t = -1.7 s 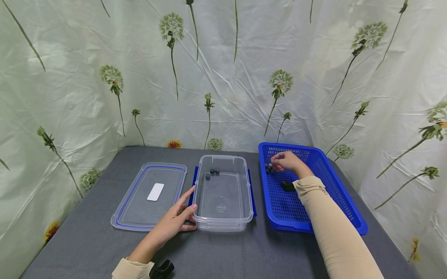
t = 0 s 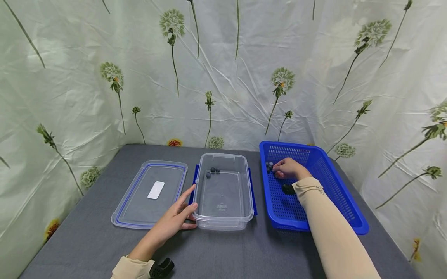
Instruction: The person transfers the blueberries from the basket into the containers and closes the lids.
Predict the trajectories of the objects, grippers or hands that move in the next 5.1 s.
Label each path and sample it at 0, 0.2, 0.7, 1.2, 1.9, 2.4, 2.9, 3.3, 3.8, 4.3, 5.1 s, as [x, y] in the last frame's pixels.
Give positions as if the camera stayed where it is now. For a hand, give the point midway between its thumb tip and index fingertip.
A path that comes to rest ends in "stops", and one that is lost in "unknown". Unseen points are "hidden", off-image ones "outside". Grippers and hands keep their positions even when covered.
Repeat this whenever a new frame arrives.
blueberry: [273, 170] [273, 170] [273, 167] [272, 163] [269, 156] [264, 153] [254, 153] [244, 154] [232, 162] [224, 168] [223, 173]
right hand: [273, 170] [273, 170] [273, 167] [272, 163] [269, 157] [262, 153] [252, 153] [242, 154] [229, 161] [221, 166] [217, 167]

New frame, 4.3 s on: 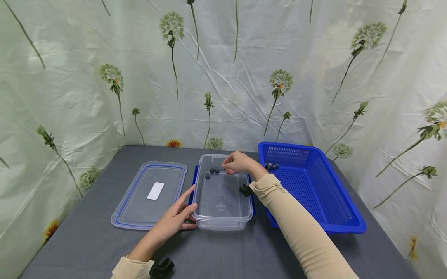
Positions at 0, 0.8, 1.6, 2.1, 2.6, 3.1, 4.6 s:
right hand: [220, 167] [217, 167] [227, 160] [236, 155] [248, 152] [259, 151] [265, 169]

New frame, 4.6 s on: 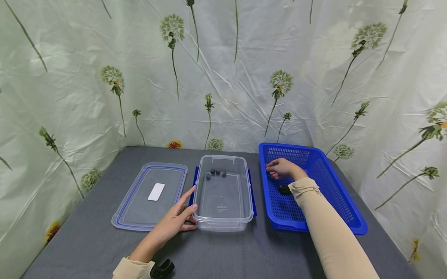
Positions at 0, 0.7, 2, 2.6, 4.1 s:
blueberry: [267, 169] [267, 169] [266, 163] [266, 156] [221, 168]
right hand: [266, 170] [266, 170] [266, 164] [264, 156] [219, 167]

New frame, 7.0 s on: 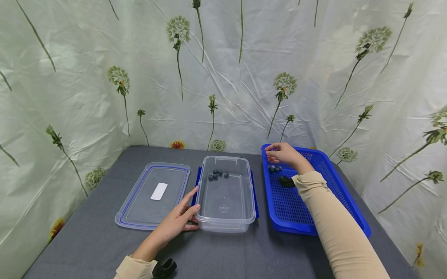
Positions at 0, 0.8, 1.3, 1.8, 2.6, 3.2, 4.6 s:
blueberry: hidden hidden hidden [268, 170] [269, 171] [268, 167] [261, 154]
right hand: [265, 153] [270, 169] [268, 171] [269, 171] [268, 173] [272, 169] [263, 154]

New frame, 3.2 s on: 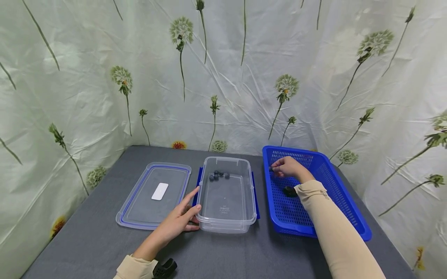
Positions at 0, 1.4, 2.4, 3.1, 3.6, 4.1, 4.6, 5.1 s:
blueberry: [270, 168] [264, 155] [242, 158] [228, 167] [224, 173] [213, 186] stops
right hand: [273, 170] [264, 156] [241, 158] [227, 168] [223, 173] [222, 173] [226, 168] [235, 162]

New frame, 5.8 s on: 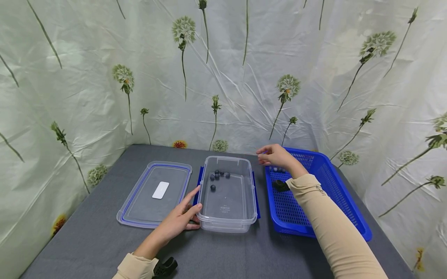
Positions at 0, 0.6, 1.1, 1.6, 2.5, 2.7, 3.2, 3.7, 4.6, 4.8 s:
blueberry: [284, 170] [284, 170] [284, 170] [282, 170] [284, 171] [284, 171] [283, 171] [278, 169] [264, 165] [259, 165]
right hand: [256, 156] [272, 156] [280, 165] [281, 170] [281, 174] [283, 174] [283, 174] [277, 170] [262, 167] [257, 166]

